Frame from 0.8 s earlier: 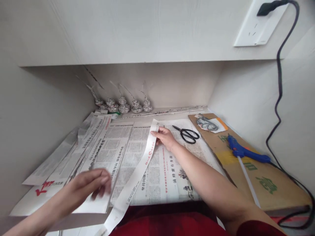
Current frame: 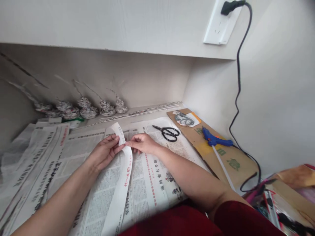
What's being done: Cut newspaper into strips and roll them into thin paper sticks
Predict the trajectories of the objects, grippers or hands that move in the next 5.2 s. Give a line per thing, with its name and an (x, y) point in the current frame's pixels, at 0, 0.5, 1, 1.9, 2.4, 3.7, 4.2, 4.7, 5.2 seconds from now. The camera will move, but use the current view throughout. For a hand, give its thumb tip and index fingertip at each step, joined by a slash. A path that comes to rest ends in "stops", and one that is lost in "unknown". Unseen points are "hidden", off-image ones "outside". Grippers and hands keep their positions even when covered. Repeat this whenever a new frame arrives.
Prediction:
long newspaper strip: (125, 176) (121, 183) (121, 182) (122, 180) (122, 184) (119, 186) (119, 185) (117, 185) (115, 185)
black scissors: (168, 132) (168, 132) (168, 132) (168, 132) (168, 132) (157, 126) (162, 131) stops
brown cardboard sheet: (211, 148) (211, 148) (208, 146) (196, 135) (184, 137) stops
left hand: (119, 140)/(119, 137) (120, 139)/(122, 139) (122, 141)/(122, 140) (125, 142)/(125, 141) (130, 144)/(133, 143) (134, 145)/(135, 148) (130, 140)/(132, 143) (127, 138)/(130, 141) (125, 137)/(131, 141)
right hand: (125, 145)/(131, 147) (148, 182)/(147, 183) (239, 167)/(244, 156) (221, 144)/(220, 139) (133, 139)/(132, 143) (161, 127)/(161, 123) unknown

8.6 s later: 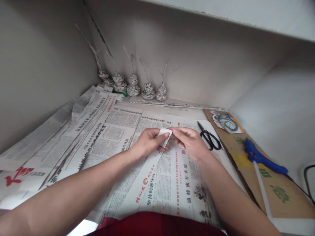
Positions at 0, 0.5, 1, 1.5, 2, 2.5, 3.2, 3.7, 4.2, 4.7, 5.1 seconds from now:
right hand: (173, 131)/(168, 131) (170, 134)/(165, 133) (170, 132)/(165, 132) (170, 132)/(166, 133) (169, 132)/(171, 137) (169, 133)/(165, 134) (170, 131)/(171, 137) (169, 133)/(165, 134) (169, 133)/(166, 135) (170, 133)/(167, 135) (168, 133)/(169, 136)

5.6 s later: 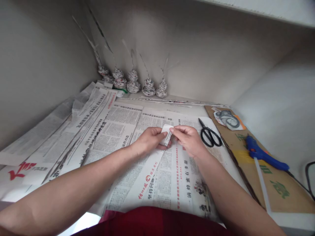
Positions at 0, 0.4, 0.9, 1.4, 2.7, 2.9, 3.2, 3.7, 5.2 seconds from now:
long newspaper strip: (150, 169) (150, 169) (150, 169) (150, 169) (149, 168) (149, 169) (147, 168) (151, 167) (157, 163)
left hand: (170, 133)/(172, 137) (169, 133)/(171, 138) (169, 134)/(171, 138) (170, 133)/(172, 138) (172, 137)/(171, 140) (170, 135)/(170, 141) (169, 136)/(164, 143) (173, 143)/(172, 143) (181, 149)/(179, 148)
right hand: (170, 129)/(170, 133) (170, 129)/(170, 135) (169, 129)/(169, 132) (171, 127)/(173, 133) (171, 129)/(174, 135) (169, 129)/(170, 134) (170, 128)/(171, 133) (176, 124)/(176, 128) (180, 123)/(175, 123)

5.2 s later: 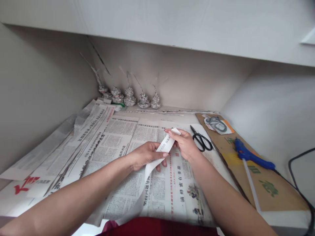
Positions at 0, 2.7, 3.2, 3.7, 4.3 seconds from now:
long newspaper strip: (150, 169) hidden hidden hidden (145, 178)
left hand: (170, 154)/(170, 154) (225, 114)/(221, 112) (235, 108)/(224, 113) (221, 115)/(212, 123) (166, 137)/(168, 138)

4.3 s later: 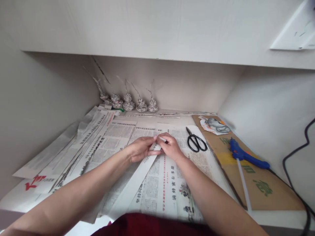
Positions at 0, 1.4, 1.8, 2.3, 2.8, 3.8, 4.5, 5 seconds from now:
long newspaper strip: (138, 177) (133, 172) (131, 174) (131, 174) (133, 174) stops
right hand: (156, 138)/(156, 141) (208, 124)/(210, 125) (182, 125)/(184, 123) (157, 141)/(152, 138) (158, 141)/(155, 138) (156, 142)/(154, 139) (159, 140)/(157, 140) (158, 139)/(158, 142)

